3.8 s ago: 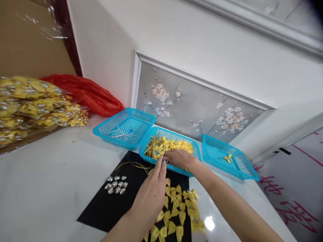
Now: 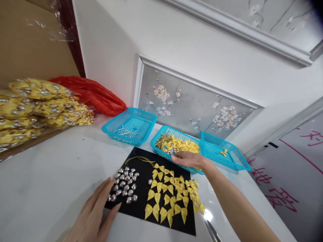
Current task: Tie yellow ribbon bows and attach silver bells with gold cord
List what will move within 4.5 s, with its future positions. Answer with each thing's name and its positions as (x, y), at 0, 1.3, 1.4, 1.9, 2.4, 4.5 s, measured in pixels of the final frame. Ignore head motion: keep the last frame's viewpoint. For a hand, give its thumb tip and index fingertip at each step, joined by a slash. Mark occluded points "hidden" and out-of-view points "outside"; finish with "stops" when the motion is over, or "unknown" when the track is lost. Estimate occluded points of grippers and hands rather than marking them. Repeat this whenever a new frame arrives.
left hand: (115, 203)/(113, 179) (116, 207)/(118, 188) (116, 207)/(118, 188) (113, 207)/(115, 185) (117, 211)/(117, 187) (122, 202)/(124, 182)
right hand: (172, 158)/(174, 159) (172, 161)/(177, 162) (172, 161)/(178, 163) (178, 147)/(186, 156) (126, 188)/(124, 187) outside

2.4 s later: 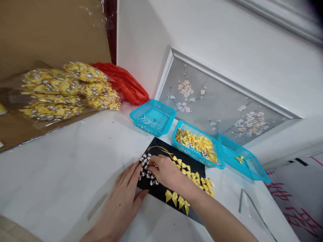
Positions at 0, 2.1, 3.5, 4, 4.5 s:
left hand: (142, 185)/(144, 165) (148, 178)/(148, 162) outside outside outside
right hand: (149, 167)/(148, 166) outside unknown

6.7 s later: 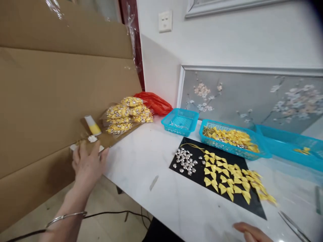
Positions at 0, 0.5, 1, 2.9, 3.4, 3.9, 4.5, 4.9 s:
needle with gold thread: (89, 143) (135, 170) (246, 235) (185, 212) (192, 213) (198, 214) (190, 220) hidden
left hand: (112, 145)/(107, 142) (101, 152)/(98, 150) unknown

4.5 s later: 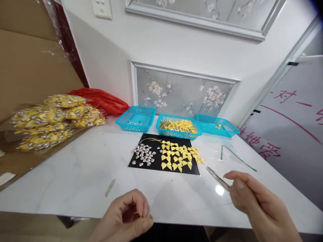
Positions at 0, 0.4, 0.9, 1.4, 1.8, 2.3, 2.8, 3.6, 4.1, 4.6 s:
yellow ribbon bow: (167, 165) (167, 165) (167, 165) (170, 162) (173, 167) (171, 186) (172, 190) (166, 180) (168, 181) (175, 185)
needle with gold thread: (138, 213) hidden hidden hidden hidden (181, 185) (175, 187) (178, 186) (177, 181) (181, 186)
left hand: (154, 217)/(139, 217) (160, 199)/(152, 203) (165, 163)/(170, 164) (168, 161)/(170, 166) (171, 165)/(172, 166) (170, 180)/(168, 172) (174, 190)/(169, 176) (162, 187)/(162, 178) (162, 187)/(164, 179) (174, 187)/(169, 183)
right hand: (234, 183)/(225, 178) (233, 173)/(228, 172) (198, 178)/(193, 185) (198, 181)/(192, 188) (199, 180)/(192, 183) (189, 181)/(185, 191) (180, 182)/(175, 190) (189, 186)/(183, 192) (186, 186)/(176, 184) (188, 189)/(179, 191)

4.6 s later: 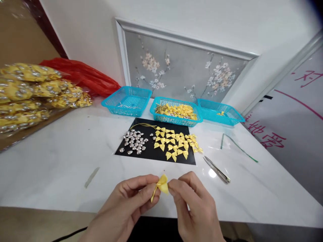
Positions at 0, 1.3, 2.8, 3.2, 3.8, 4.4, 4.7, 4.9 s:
yellow ribbon bow: (160, 186) (160, 192) (149, 177) (154, 177) (157, 172) stops
silver heart-shaped bell: (130, 152) (130, 152) (130, 152) (130, 152) (139, 163) (157, 184) (159, 186) (162, 187)
needle with gold thread: (168, 185) hidden hidden (166, 196) (170, 192) (163, 183) (163, 184) hidden
left hand: (160, 187)/(154, 180) (164, 191)/(167, 187) (149, 176)/(154, 176) (151, 175)/(157, 178) (133, 156)/(144, 156) (157, 184)/(158, 178) (160, 186)/(160, 184) (164, 188)/(164, 186)
right hand: (177, 189)/(165, 191) (180, 188)/(172, 175) unknown

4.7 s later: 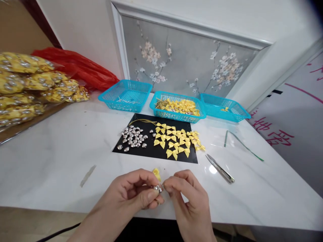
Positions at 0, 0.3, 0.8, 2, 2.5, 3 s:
yellow ribbon bow: (156, 175) (156, 175) (156, 175) (155, 177) (156, 182) (154, 192)
silver heart-shaped bell: (157, 189) (161, 190) hidden (152, 179) (152, 189) (154, 197)
needle with gold thread: (163, 186) hidden hidden hidden hidden (164, 198)
left hand: (159, 189)/(159, 186) (163, 191)/(163, 188) (161, 192)/(166, 194) (149, 178)/(153, 181) (152, 189)/(154, 191) (149, 195)/(149, 183)
right hand: (172, 184)/(162, 194) (170, 186)/(161, 188) (170, 193)/(158, 192) unknown

